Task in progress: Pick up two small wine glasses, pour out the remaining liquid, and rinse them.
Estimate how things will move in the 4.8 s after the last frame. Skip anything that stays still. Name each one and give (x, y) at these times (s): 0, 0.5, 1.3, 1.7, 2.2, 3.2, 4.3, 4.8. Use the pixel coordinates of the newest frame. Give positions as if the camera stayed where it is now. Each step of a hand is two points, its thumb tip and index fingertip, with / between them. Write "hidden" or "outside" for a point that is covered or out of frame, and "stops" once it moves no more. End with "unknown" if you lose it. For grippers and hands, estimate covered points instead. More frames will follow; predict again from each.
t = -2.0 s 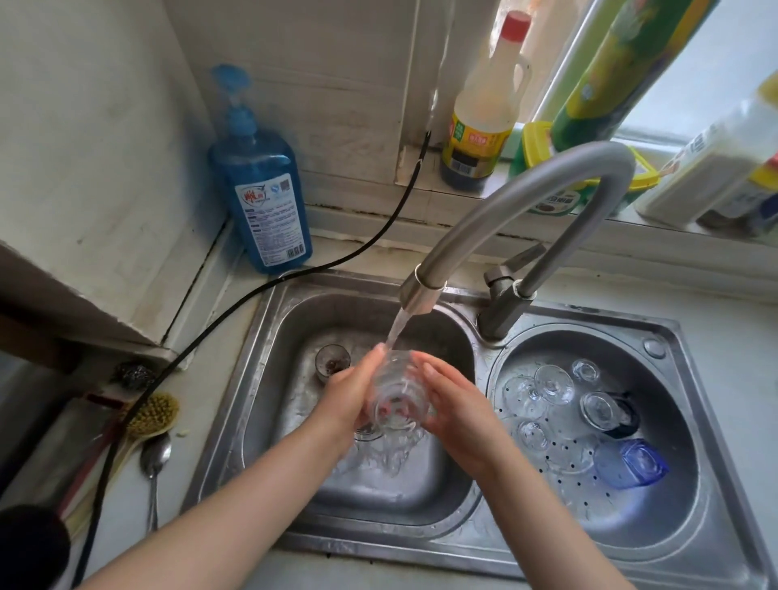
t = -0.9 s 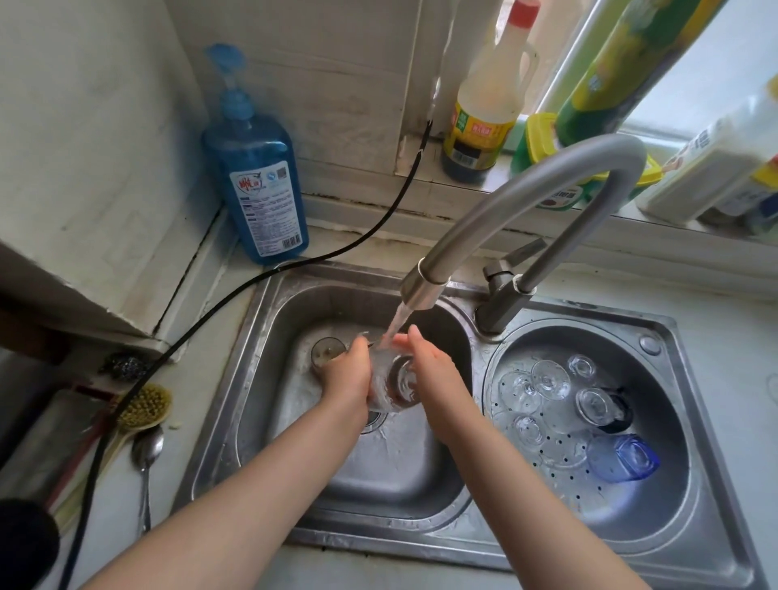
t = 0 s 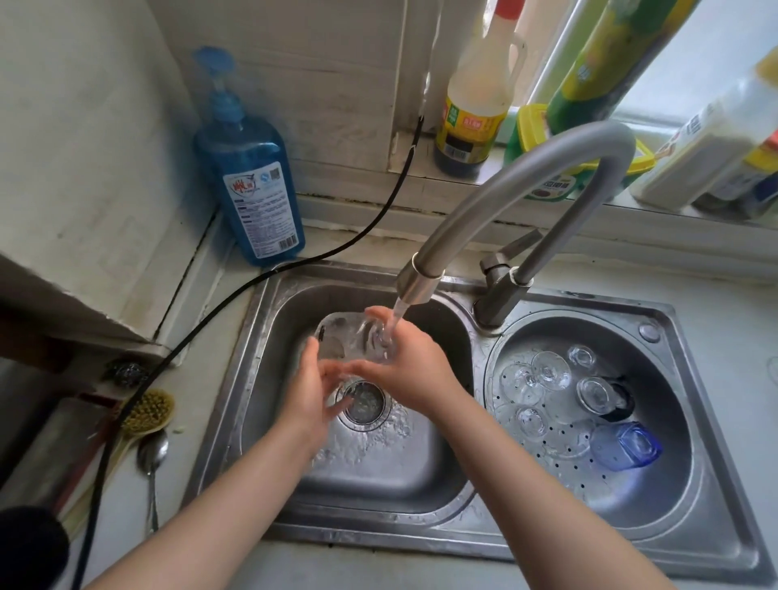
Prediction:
short clear glass tumbler: (356, 339) (430, 402) (607, 466) (591, 449) (604, 450) stops
tall clear glass tumbler: (329, 356) (329, 356) (329, 356) (329, 356) (329, 356) (369, 401) (373, 367) (373, 379)
left hand: (313, 335)/(346, 368) (380, 379)/(397, 386) (503, 503)/(499, 396) (499, 498)/(499, 397) (382, 416)/(378, 388) (378, 392)/(372, 399) (370, 386)/(373, 341) (343, 372)/(369, 330)
right hand: (339, 362)/(365, 308) (396, 433)/(418, 367) (572, 473)/(602, 453) (572, 459)/(603, 434) (458, 407)/(470, 405) (378, 400)/(379, 385) (411, 392)/(369, 376) (398, 389)/(371, 365)

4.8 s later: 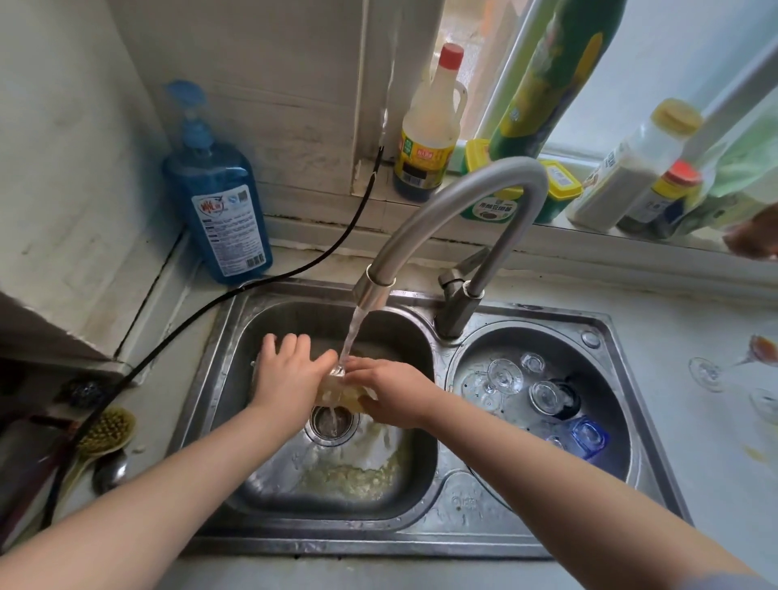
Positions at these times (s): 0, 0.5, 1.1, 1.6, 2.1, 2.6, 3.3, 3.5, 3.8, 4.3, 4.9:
tall clear glass tumbler: (339, 389) (339, 385) (331, 377) (326, 376) (339, 371) (340, 376) (328, 410) (327, 409) (334, 363) (334, 353) (340, 364)
left hand: (309, 382)/(334, 341) (344, 413)/(348, 354) (335, 391)/(346, 341) (335, 389)/(335, 341) (340, 402)/(342, 347) (343, 401)/(348, 348) (351, 369)/(367, 393) (357, 371)/(362, 382) (353, 397)/(334, 351) (327, 378)/(340, 334) (335, 387)/(343, 341)
right hand: (362, 397)/(336, 375) (341, 409)/(321, 374) (350, 385)/(316, 377) (328, 366)/(312, 362) (324, 412)/(312, 383) (356, 411)/(328, 395) (349, 349)/(340, 361) (338, 361)/(339, 372) (326, 345)/(331, 356) (366, 365)/(345, 366) (373, 368)/(357, 376)

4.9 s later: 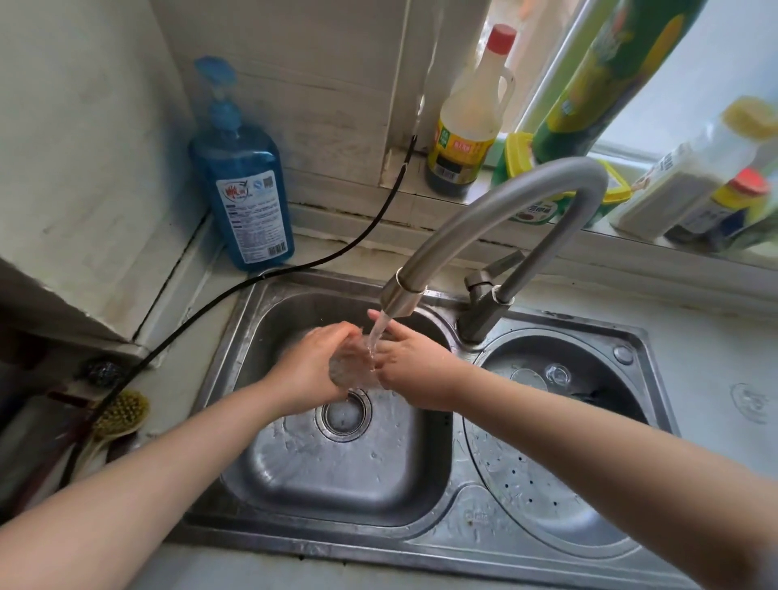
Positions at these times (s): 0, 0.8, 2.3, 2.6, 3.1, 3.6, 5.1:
tall clear glass tumbler: (357, 364) (369, 378) (356, 384) (354, 381) (346, 365) (356, 367) (352, 341)
left hand: (351, 387)/(362, 341) (386, 373)/(398, 344) (358, 335)/(380, 377) (349, 331)/(388, 371) (343, 318)/(381, 351) (360, 345)/(383, 358) (348, 368)/(338, 321)
right hand: (392, 372)/(375, 379) (383, 316)/(378, 319) (364, 313)/(376, 344) (361, 318)/(364, 335) (348, 342)/(335, 322) (342, 363)/(350, 351) (357, 380)/(326, 369)

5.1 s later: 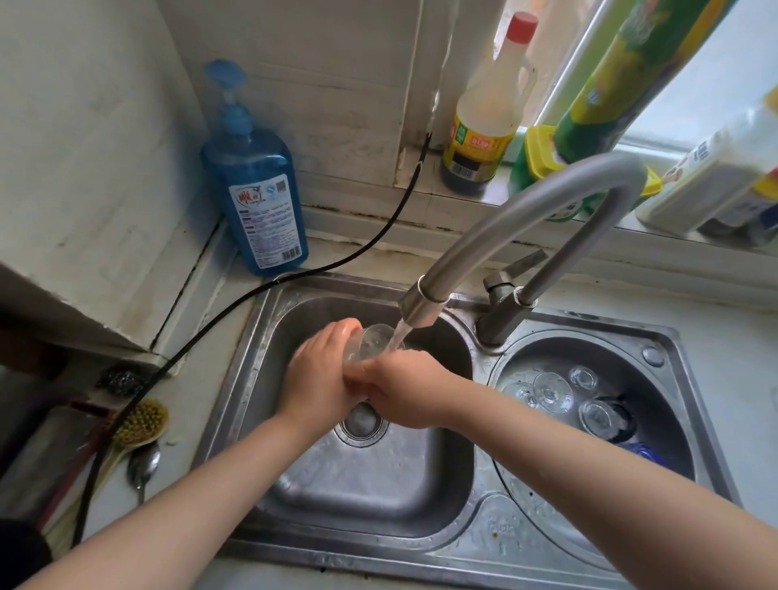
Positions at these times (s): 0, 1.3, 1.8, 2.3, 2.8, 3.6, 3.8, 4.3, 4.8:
tall clear glass tumbler: (370, 348) (369, 369) (367, 375) (366, 382) (360, 393) (378, 404) (380, 377) (368, 379) (397, 384)
left hand: (366, 376)/(355, 328) (364, 395)/(360, 346) (351, 411)/(359, 355) (365, 423)/(365, 361) (350, 442)/(356, 379) (393, 402)/(405, 429) (391, 364)/(405, 384) (376, 354)/(395, 368) (399, 360)/(429, 375)
right hand: (376, 388)/(344, 377) (396, 411)/(380, 398) (375, 422)/(341, 394) (377, 408)/(362, 401) (387, 410)/(370, 403) (383, 360)/(396, 332) (390, 372)/(400, 343) (354, 373)/(356, 356) (372, 390)/(384, 350)

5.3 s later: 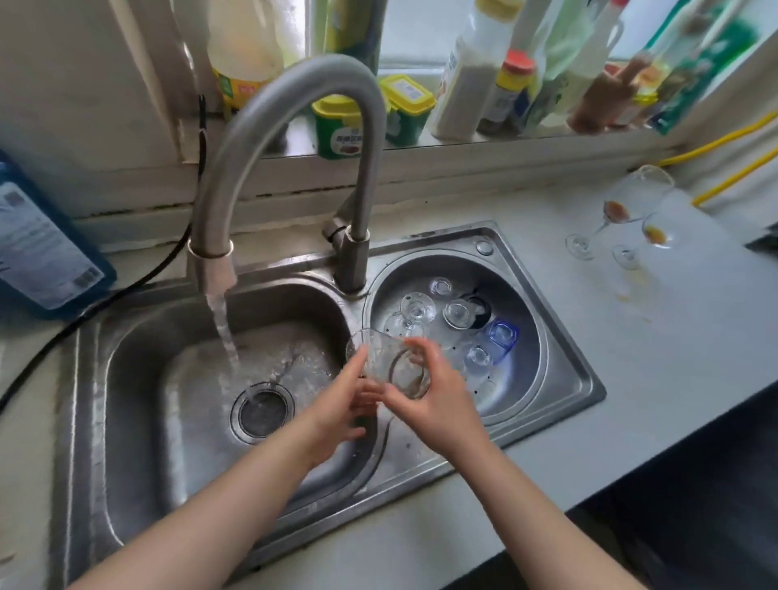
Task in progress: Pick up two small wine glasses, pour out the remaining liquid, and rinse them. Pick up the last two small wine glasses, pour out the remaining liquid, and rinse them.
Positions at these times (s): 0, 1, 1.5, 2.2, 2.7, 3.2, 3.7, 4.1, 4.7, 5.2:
tall clear glass tumbler: (389, 362) (459, 384) (439, 350) (443, 340) stops
tall stemmed wine glass: (621, 210) (621, 210) (621, 210) (621, 210) (621, 210) (621, 210) (624, 204) (637, 223) (613, 499) outside
short wide stemmed wine glass: (652, 238) (652, 238) (652, 238) (652, 238) (652, 238) (652, 238) (648, 238) (670, 240) (611, 404) (459, 511)
left hand: (370, 347)/(396, 387) (412, 370)/(421, 344) (405, 352)/(417, 327) (402, 355)/(418, 316) (458, 334)/(450, 307) (651, 263)/(640, 201) (669, 205)/(629, 154) (687, 221)/(655, 191) (719, 508)/(623, 469) outside
right hand: (381, 388)/(399, 339) (453, 398)/(459, 371) (433, 365)/(438, 336) (441, 351)/(437, 309) (556, 352)/(564, 319) (701, 298)/(729, 273) (653, 245)/(662, 208) (680, 252)/(681, 210) (636, 449)/(618, 345) outside/(440, 464)

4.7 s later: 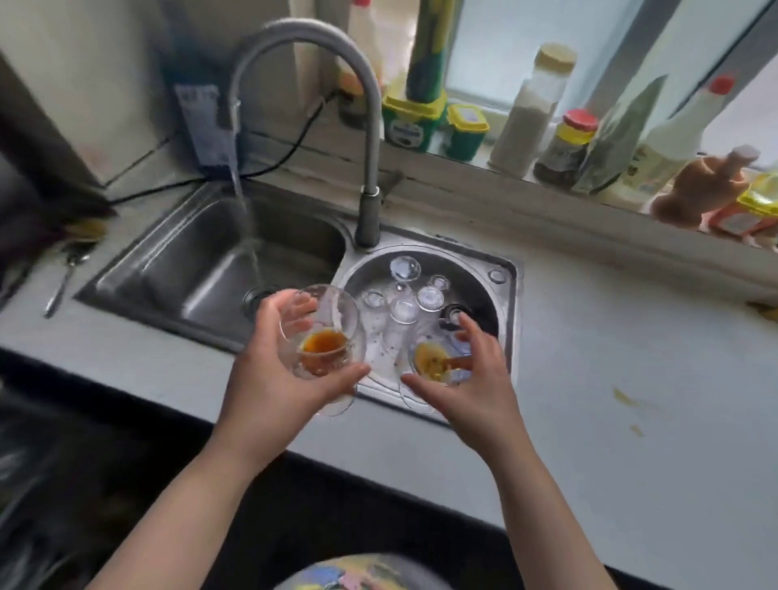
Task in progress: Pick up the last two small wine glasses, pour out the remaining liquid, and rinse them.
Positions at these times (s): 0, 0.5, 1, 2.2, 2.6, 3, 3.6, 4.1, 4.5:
tall stemmed wine glass: (322, 343) (39, 338) (116, 240) (226, 227) (215, 214) stops
short wide stemmed wine glass: (432, 361) (248, 320) (243, 231) (242, 208) (236, 207) (229, 199) (237, 209) (232, 211) (226, 222)
left hand: (370, 375)/(319, 294) (67, 355)/(17, 283) (139, 245)/(110, 211) (232, 240)/(216, 201) (232, 235)/(223, 182) (241, 225)/(234, 177) (240, 230)/(235, 181) (235, 231)/(243, 195) (233, 226)/(251, 215)
right hand: (404, 377)/(455, 305) (206, 346)/(256, 270) (206, 250)/(250, 197) (205, 216)/(251, 183) (201, 216)/(246, 182) (187, 200)/(221, 175) (255, 258)/(256, 226) (221, 209)/(214, 211) (231, 212)/(223, 213)

